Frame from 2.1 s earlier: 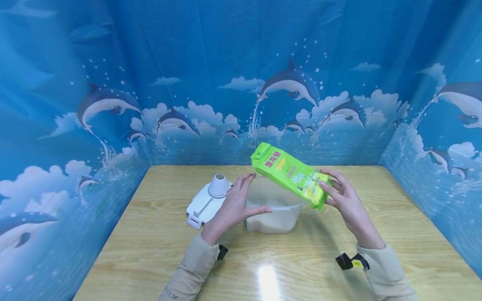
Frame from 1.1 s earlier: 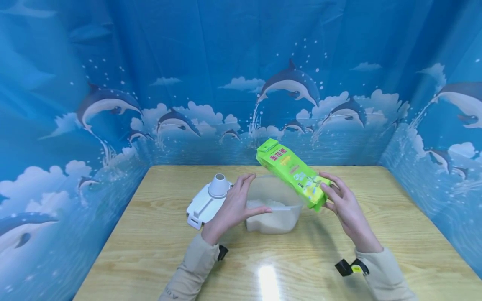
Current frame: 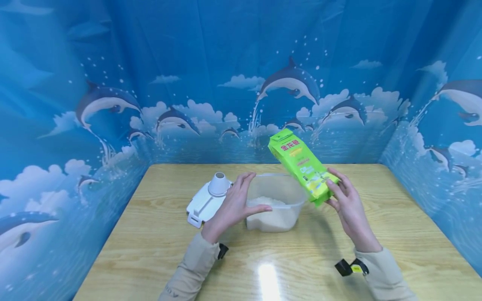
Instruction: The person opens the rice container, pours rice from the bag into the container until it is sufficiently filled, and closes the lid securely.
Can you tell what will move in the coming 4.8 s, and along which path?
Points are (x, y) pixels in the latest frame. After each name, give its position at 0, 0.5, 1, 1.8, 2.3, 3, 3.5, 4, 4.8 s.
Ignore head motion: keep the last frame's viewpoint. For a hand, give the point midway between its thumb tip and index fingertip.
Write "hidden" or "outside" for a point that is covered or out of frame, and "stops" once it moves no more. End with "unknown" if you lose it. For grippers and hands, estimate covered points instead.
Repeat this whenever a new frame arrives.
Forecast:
green rice bag: (303, 166) (312, 163) (314, 163) (317, 167) (318, 169) (321, 170) (325, 171) (332, 174) (334, 177)
right hand: (329, 174) (336, 173) (338, 173) (339, 177) (340, 178) (342, 180) (345, 182) (351, 185) (352, 187)

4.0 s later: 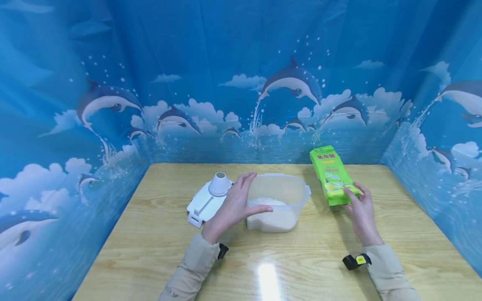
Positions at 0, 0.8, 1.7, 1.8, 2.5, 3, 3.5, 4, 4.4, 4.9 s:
green rice bag: (333, 175) (335, 178) (336, 185) stops
right hand: (352, 186) (354, 188) (353, 193) (353, 194) (352, 197) (352, 196) (354, 194) (348, 181) (329, 178) (309, 182)

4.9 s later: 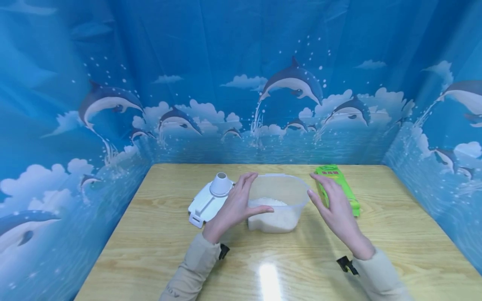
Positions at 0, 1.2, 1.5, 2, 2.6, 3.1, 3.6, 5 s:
white lid with measuring cup: (210, 199) (210, 199) (210, 199) (210, 199) (210, 199) (220, 198) (220, 198) (219, 176)
left hand: (264, 191) (264, 191) (262, 188) (239, 175) (211, 190) (208, 201) (206, 197) (204, 176)
right hand: (310, 183) (298, 187) unknown

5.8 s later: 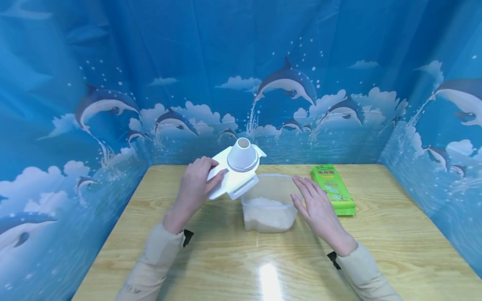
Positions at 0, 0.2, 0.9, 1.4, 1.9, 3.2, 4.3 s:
white lid with measuring cup: (233, 171) (241, 175) (262, 183) (270, 186) stops
left hand: (221, 170) (228, 173) (250, 179) (259, 182) (265, 184) stops
right hand: (293, 187) (293, 187) (297, 183) (302, 181) stops

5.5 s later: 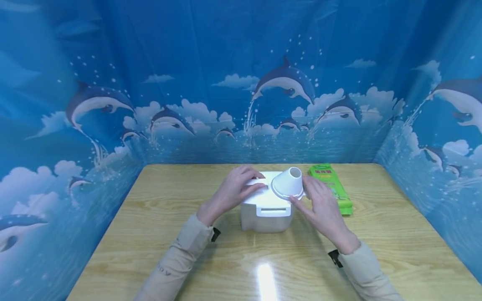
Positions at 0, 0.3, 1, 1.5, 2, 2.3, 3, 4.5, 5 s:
left hand: (262, 182) (251, 172) (244, 200) (242, 196) (242, 196) (242, 196) (244, 189) (267, 188) unknown

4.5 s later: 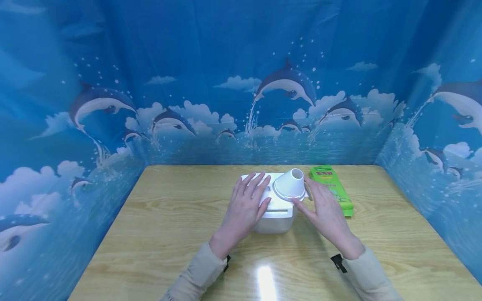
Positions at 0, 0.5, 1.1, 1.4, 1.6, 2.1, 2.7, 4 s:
right hand: (298, 188) (304, 193) (302, 200) (303, 201) (301, 201) (301, 201) (301, 192) (298, 187)

